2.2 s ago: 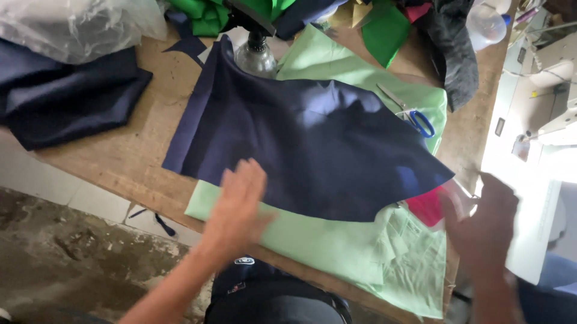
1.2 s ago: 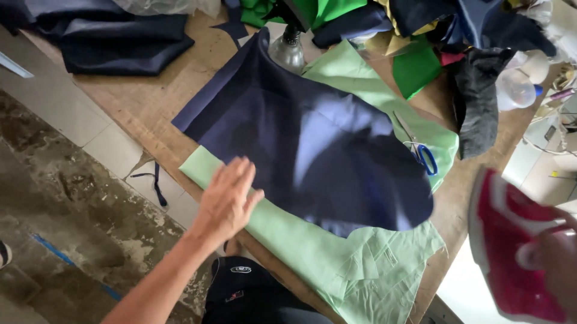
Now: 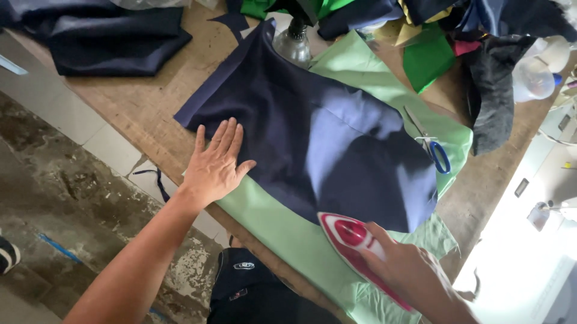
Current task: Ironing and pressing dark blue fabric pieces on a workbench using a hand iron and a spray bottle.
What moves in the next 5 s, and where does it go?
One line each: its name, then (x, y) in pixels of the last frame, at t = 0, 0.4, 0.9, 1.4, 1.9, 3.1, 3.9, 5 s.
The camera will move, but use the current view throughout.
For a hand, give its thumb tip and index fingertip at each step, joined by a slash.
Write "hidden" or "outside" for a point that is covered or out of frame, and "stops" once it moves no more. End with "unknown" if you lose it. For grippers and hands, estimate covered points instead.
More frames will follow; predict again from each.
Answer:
dark blue fabric panel with curved edge: (311, 144) (311, 144) (313, 134) (310, 131) (313, 138) (305, 132) (306, 133) (296, 121)
pink and white hand iron: (365, 257) (321, 235) (272, 196) (236, 171) (240, 178) (354, 254) (383, 254) (278, 202)
left hand: (254, 162)/(240, 126) (251, 157)/(240, 125) (205, 110)/(197, 117) (208, 108)/(197, 111) (210, 107)/(199, 110) (268, 175)/(239, 131) (269, 176)/(240, 130) (194, 117)/(180, 91)
right hand: (355, 246)/(363, 229) (313, 227)/(317, 213) (250, 177)/(269, 174) (208, 144)/(227, 144) (212, 151)/(230, 153) (350, 245)/(357, 229) (382, 242)/(389, 225) (259, 181)/(275, 172)

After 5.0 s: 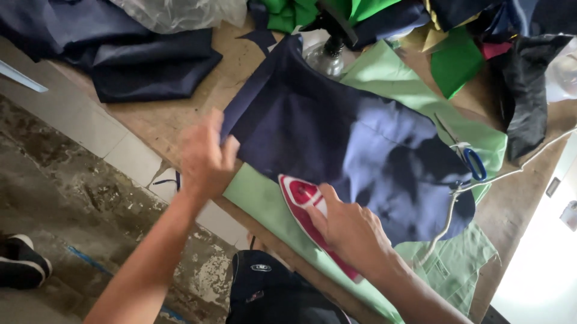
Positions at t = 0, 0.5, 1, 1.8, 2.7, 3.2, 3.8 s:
dark blue fabric panel with curved edge: (343, 144) (344, 148) (344, 149) (337, 156) (337, 156) (337, 151) (324, 153)
pink and white hand iron: (323, 223) (287, 197) (279, 186) (325, 231) (414, 275) (442, 279) (443, 283)
left hand: (233, 140)/(221, 116) (230, 115)/(215, 113) (232, 112)/(217, 110) (284, 180)/(274, 160) (311, 205)/(286, 162) (312, 204)/(286, 161) (289, 193)/(263, 148)
right hand: (309, 207)/(320, 194) (271, 179)/(286, 176) (265, 163)/(280, 161) (304, 215)/(319, 213) (405, 267)/(416, 251) (439, 265)/(439, 248) (446, 269)/(444, 253)

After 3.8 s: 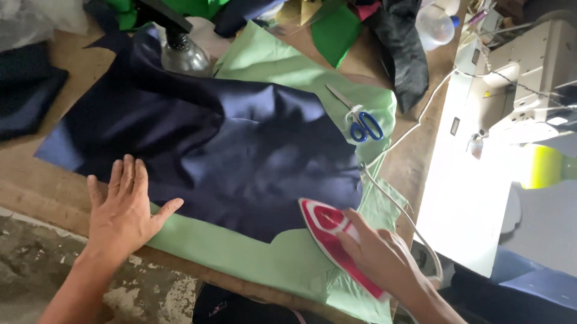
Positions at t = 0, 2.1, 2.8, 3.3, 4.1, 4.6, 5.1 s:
dark blue fabric panel with curved edge: (216, 148) hidden (159, 152) (158, 148) (156, 146) (153, 156) (153, 156)
pink and white hand iron: (344, 245) (339, 196) (350, 237) (333, 227) (342, 255) (312, 202) (301, 186)
right hand: (341, 231)/(344, 215) (338, 175)/(347, 171) (350, 219)/(351, 208) (328, 213)/(333, 202) (341, 240)/(346, 229) (309, 187)/(316, 179) (291, 168)/(300, 160)

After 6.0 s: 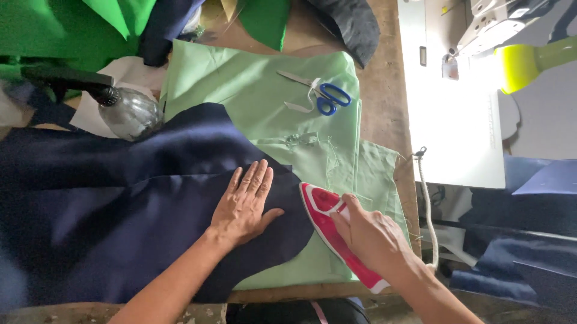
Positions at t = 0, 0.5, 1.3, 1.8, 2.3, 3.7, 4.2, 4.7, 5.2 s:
dark blue fabric panel with curved edge: (140, 212) (140, 212) (140, 212) (140, 235) (113, 248) stops
pink and white hand iron: (344, 234) (369, 238) (377, 199) stops
blue-handled scissors: (317, 90) (317, 90) (318, 86) (359, 113) (354, 246) (325, 236) (323, 234) (420, 119) (368, 108)
left hand: (282, 212)/(271, 169) (251, 226)/(224, 182) (263, 280)/(240, 261) (291, 225)/(270, 191) (297, 243)/(273, 204) (298, 245)/(277, 207) (297, 243)/(276, 207) (284, 195)/(289, 195) (280, 249)/(261, 225)
right hand: (334, 215)/(343, 207) (361, 222)/(361, 212) (334, 100)/(338, 92) (367, 118)/(374, 125) (354, 258)/(358, 255) (324, 247)/(337, 248) (325, 248)/(334, 249) (419, 141)/(430, 149) (372, 130)/(389, 125)

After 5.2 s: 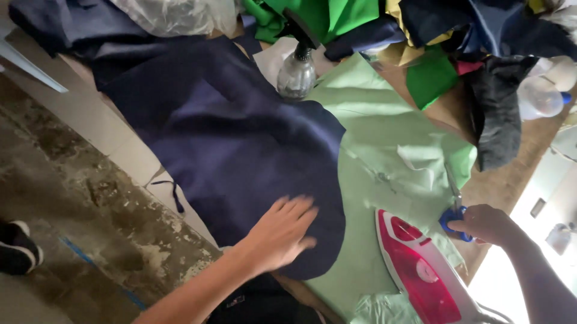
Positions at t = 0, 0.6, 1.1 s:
dark blue fabric panel with curved edge: (230, 153) (241, 150) (236, 151)
pink and white hand iron: (424, 270) (420, 265) (323, 199)
left hand: (312, 246)/(313, 216) (293, 192)/(294, 175) (276, 171)/(285, 157)
right hand: (448, 224)/(467, 232) (412, 253)/(413, 228) (321, 192)/(330, 173)

